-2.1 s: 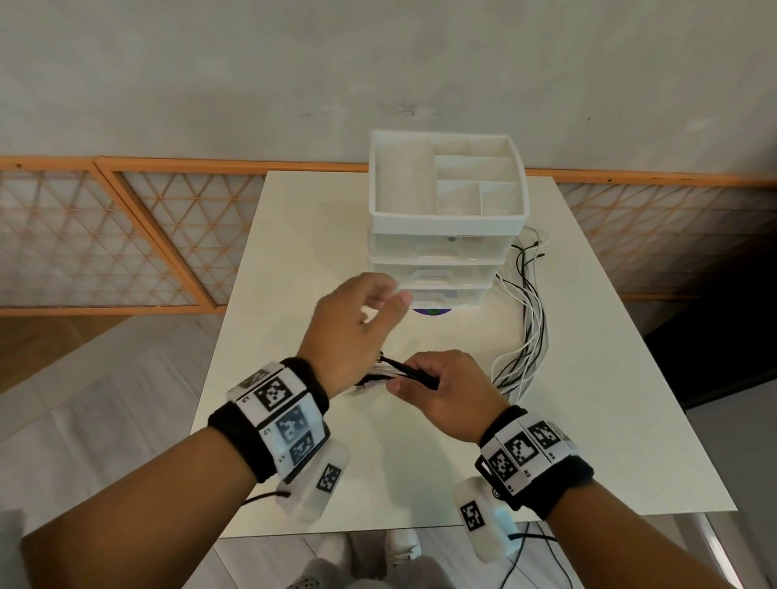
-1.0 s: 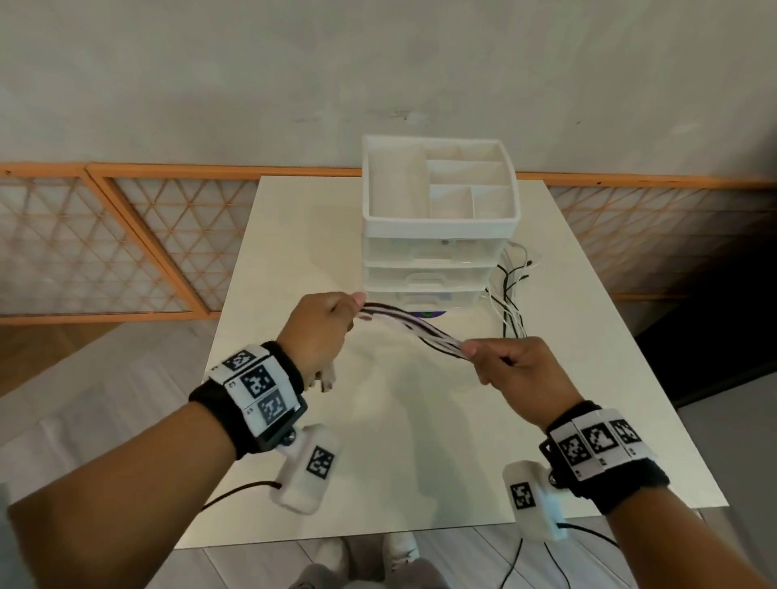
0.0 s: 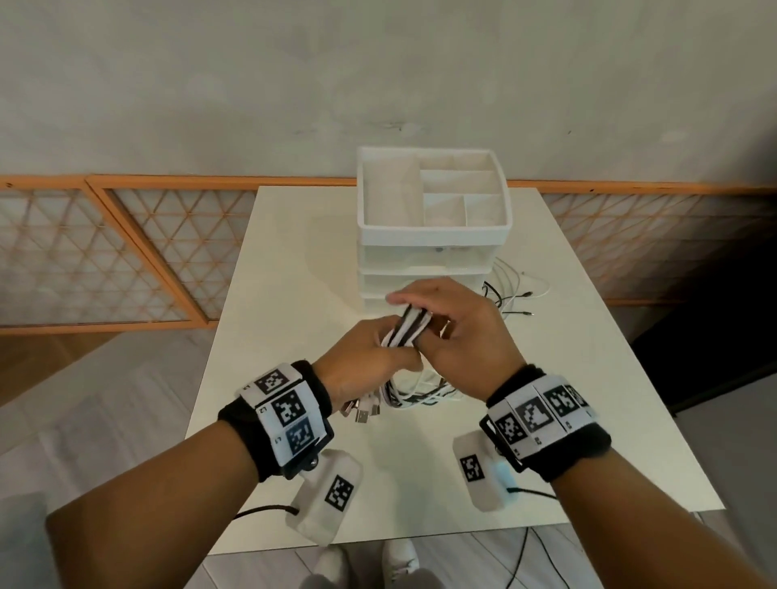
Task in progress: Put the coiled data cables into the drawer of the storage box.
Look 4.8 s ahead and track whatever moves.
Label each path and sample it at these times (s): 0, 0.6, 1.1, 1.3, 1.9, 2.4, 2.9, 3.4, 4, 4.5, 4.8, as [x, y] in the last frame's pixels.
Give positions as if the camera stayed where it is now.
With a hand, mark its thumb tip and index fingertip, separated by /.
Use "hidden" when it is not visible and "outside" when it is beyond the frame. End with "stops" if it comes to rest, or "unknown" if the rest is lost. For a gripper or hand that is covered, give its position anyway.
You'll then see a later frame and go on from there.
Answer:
bundle of black and white data cables: [408, 346] [397, 341] [374, 335] [371, 325] [409, 369] [380, 334] [362, 328] [358, 307] [379, 286] [415, 342] [419, 336]
left hand: [416, 360]/[422, 352] [420, 327]/[414, 346] [414, 313]/[398, 332] [411, 292]/[398, 328] [428, 400]/[421, 392] [407, 301]/[395, 341] [387, 291]/[387, 310] [386, 287]/[387, 298] [404, 251]/[414, 268] [451, 336]/[429, 348] [443, 363]/[426, 355]
right hand: [420, 332]/[391, 296] [407, 311]/[384, 291] [392, 399]/[414, 397] [379, 396]/[437, 403] [423, 369]/[438, 373] [436, 311]/[424, 314] [387, 368]/[376, 329] [384, 360]/[395, 318] [380, 375]/[393, 301] [454, 333]/[456, 340] [447, 321]/[457, 331]

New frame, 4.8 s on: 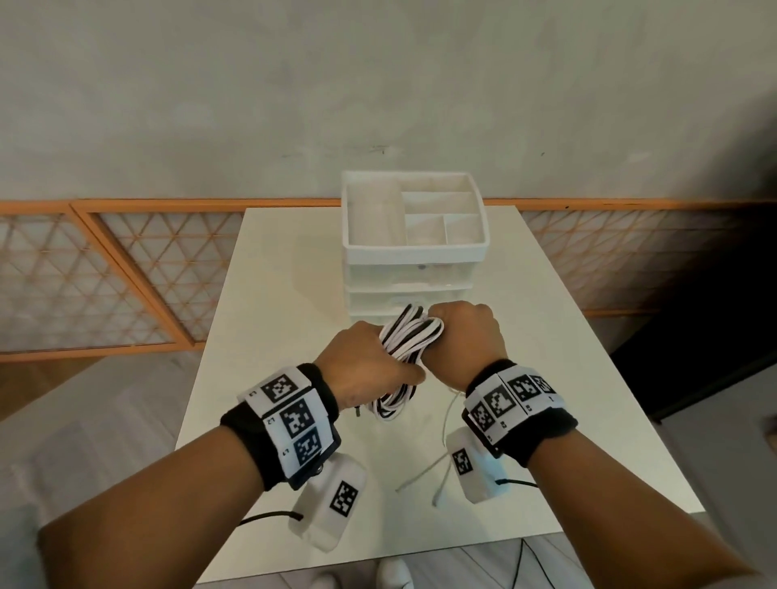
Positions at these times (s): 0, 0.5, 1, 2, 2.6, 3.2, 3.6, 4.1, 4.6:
bundle of black and white data cables: [403, 352] [359, 325] [360, 327] [365, 326] [407, 362] [375, 332] [379, 330] stops
left hand: [427, 378]/[410, 371] [368, 334]/[374, 330] [401, 303]/[395, 319] [398, 321]/[398, 323] [425, 392]/[422, 374] [396, 347]/[384, 346] [406, 342]/[406, 331] [411, 339]/[411, 328] [414, 345]/[415, 338]
right hand: [431, 336]/[439, 346] [429, 319]/[426, 331] [382, 348]/[372, 324] [386, 405]/[412, 419] [413, 361]/[427, 363] [421, 335]/[408, 344] [418, 326]/[404, 328] [410, 323]/[400, 331] [406, 325]/[416, 313]

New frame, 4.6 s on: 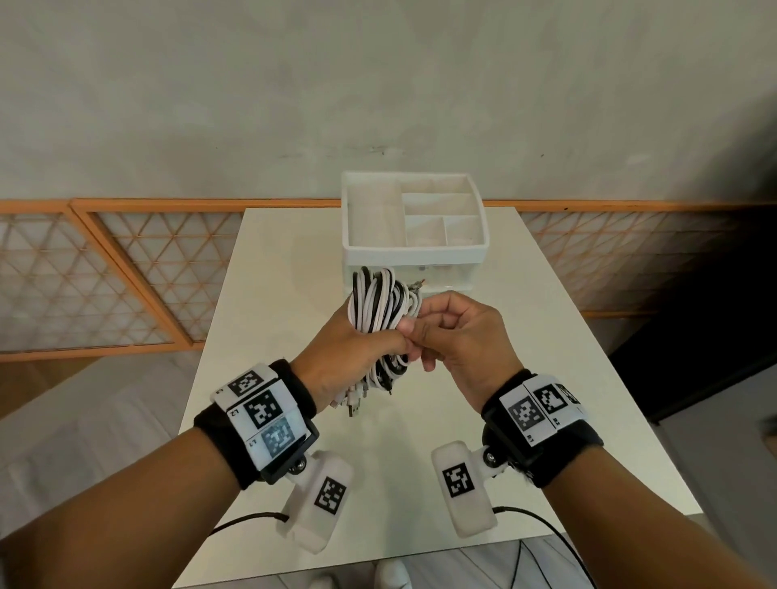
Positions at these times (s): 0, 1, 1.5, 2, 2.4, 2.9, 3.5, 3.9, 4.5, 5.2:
bundle of black and white data cables: [381, 325] [377, 329] [373, 336] [373, 312] [380, 310] [385, 318] [403, 331] [453, 305] [454, 285] [391, 319]
translucent plastic drawer: [412, 300] [412, 300] [412, 300] [412, 300] [412, 300] [412, 300] [412, 300] [415, 284] [409, 322] [409, 322]
left hand: [413, 346]/[414, 338] [413, 323]/[409, 324] [407, 344]/[409, 339] [407, 318]/[413, 304] [403, 324]/[384, 285] [407, 336]/[394, 310] [416, 345]/[408, 325] [411, 312]/[410, 310] [420, 354]/[416, 350] [376, 326]/[386, 293]
right hand: [405, 326]/[416, 314] [394, 345]/[401, 343] [395, 341]/[414, 312] [356, 369]/[366, 283] [362, 361]/[380, 291] [364, 372]/[384, 308] [394, 368]/[403, 328] [439, 330]/[451, 299] [443, 310]/[452, 275] [398, 349]/[387, 313]

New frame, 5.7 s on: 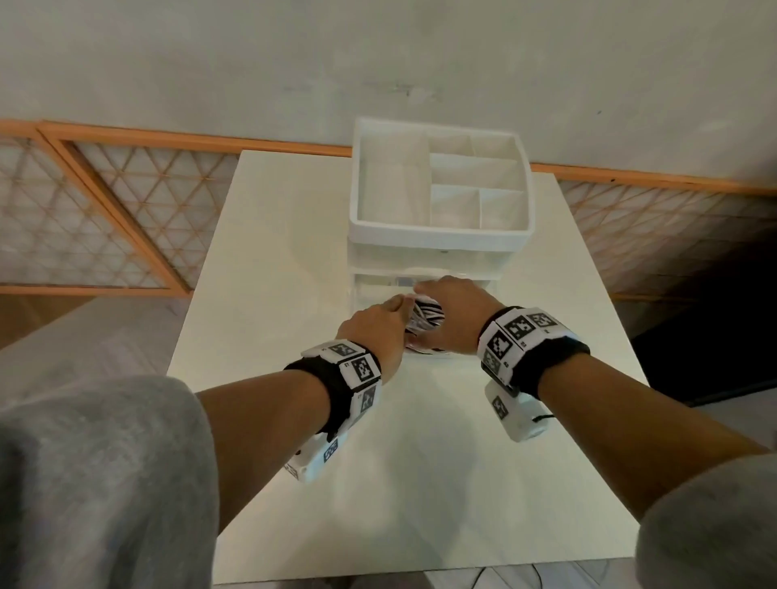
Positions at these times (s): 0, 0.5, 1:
bundle of black and white data cables: [424, 317] [436, 318] [418, 290]
translucent plastic drawer: [422, 318] [422, 318] [421, 296]
left hand: [405, 334]/[410, 294] [415, 327]/[412, 290] [343, 400]/[343, 353]
right hand: [409, 341]/[416, 292] [430, 365]/[427, 334] [448, 327]/[427, 298]

